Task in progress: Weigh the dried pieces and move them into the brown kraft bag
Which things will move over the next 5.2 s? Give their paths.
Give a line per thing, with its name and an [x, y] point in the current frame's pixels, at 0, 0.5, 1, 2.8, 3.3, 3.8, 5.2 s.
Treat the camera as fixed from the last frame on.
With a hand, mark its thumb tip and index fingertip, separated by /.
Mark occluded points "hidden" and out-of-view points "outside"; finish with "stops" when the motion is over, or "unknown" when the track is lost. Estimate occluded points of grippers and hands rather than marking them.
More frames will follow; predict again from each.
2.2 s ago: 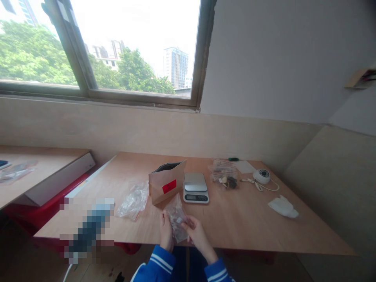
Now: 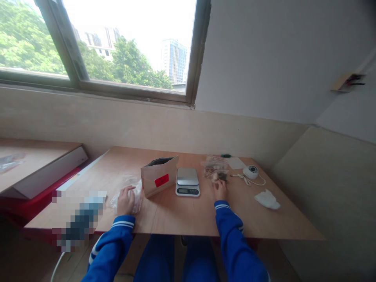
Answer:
clear zip bag with dark dried pieces: [218, 175] [193, 213] [171, 223] [169, 199] [169, 201] [168, 203] [171, 197]
left hand: [132, 191]/[134, 188] [178, 201]/[182, 206] unknown
right hand: [214, 184]/[214, 183] [203, 207]/[198, 204] [182, 219]/[176, 220] [184, 193]/[179, 192] [174, 204]/[170, 195] [179, 203]/[175, 194] [184, 190]/[178, 192]

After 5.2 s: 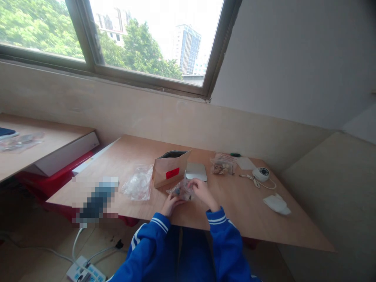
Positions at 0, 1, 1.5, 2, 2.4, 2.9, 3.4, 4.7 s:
clear zip bag with dark dried pieces: [182, 190] [183, 191] [184, 198] [184, 192] [185, 192] [184, 191] [184, 189] [184, 194]
brown dried piece: hidden hidden hidden hidden hidden [193, 193] [183, 149] hidden
right hand: [194, 185]/[188, 186] [185, 189]/[182, 183] [182, 194]/[181, 192] [187, 191]/[186, 188] [188, 198]/[183, 191] [189, 197]/[189, 191] [179, 151]/[178, 147] [186, 189]/[189, 188]

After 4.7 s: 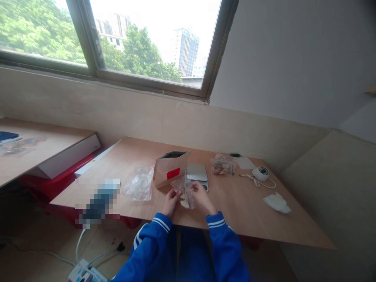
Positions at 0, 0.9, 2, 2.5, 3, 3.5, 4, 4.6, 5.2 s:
clear zip bag with dark dried pieces: [184, 194] [183, 191] [180, 198] [181, 197] [181, 195] [187, 197] [167, 194] [139, 182] [139, 182]
clear zip bag with mixed dried slices: [223, 168] [223, 168] [223, 168] [223, 168] [223, 168] [223, 168] [223, 168] [223, 165] [235, 205]
pale dried slice: [184, 204] [182, 202] [179, 208] [189, 154] hidden hidden hidden hidden hidden
right hand: [187, 189]/[190, 188] [181, 155]/[177, 150] [180, 203]/[185, 202] [197, 152]/[196, 149] [194, 175]/[194, 173] [198, 184]/[197, 184] [202, 181]/[198, 179] [218, 172]/[217, 173] [245, 198]/[242, 199]

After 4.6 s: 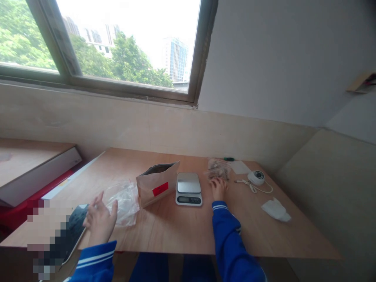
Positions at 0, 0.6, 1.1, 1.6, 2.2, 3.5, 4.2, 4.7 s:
clear zip bag with mixed dried slices: [216, 174] [231, 228] [192, 257] [173, 240] [172, 242] [181, 228] [174, 218] [169, 211]
left hand: [115, 199]/[103, 194] [128, 207]/[135, 203] [184, 243]/[182, 242] [181, 231]/[179, 228] [181, 233]/[179, 237] [177, 236]/[176, 215] [178, 225]/[176, 213] [175, 220]/[174, 214]
right hand: [212, 181]/[211, 182] [242, 216]/[239, 215] [208, 219]/[207, 214] [182, 234]/[178, 229] [182, 232]/[178, 234] [197, 205]/[193, 204] [179, 226]/[173, 208] [182, 214]/[178, 211]

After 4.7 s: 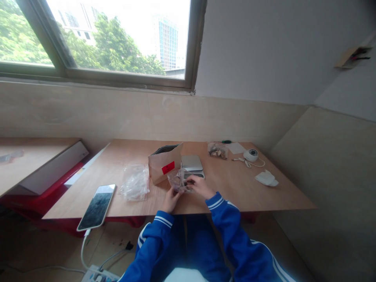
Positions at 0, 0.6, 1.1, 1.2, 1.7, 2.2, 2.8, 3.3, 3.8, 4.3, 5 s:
bunch of tan and dark dried slices: [189, 183] [179, 148] [167, 150] hidden hidden hidden hidden hidden hidden hidden hidden
brown dried slice: hidden hidden hidden hidden hidden [187, 182] [192, 155] hidden hidden hidden hidden
right hand: [188, 185]/[185, 183] [181, 150]/[180, 146] [165, 151]/[162, 150] [166, 153]/[162, 149] [189, 179]/[186, 177] [185, 187]/[181, 181] [193, 157]/[195, 153] [169, 148]/[165, 142] [193, 183]/[187, 180] [184, 197]/[178, 189] [183, 185]/[180, 182]

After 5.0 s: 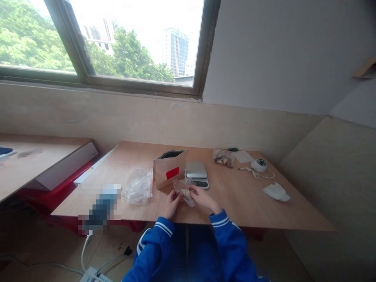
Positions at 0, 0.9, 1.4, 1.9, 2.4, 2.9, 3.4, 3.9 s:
thin pale dried slices: hidden [194, 183] [186, 150] hidden hidden hidden hidden hidden
right hand: [187, 192]/[183, 189] [193, 185]/[191, 179] [188, 153]/[186, 146] [178, 156]/[171, 153] [191, 187]/[186, 188] [191, 189]/[192, 188] [186, 193]/[183, 190] [184, 197]/[185, 192]

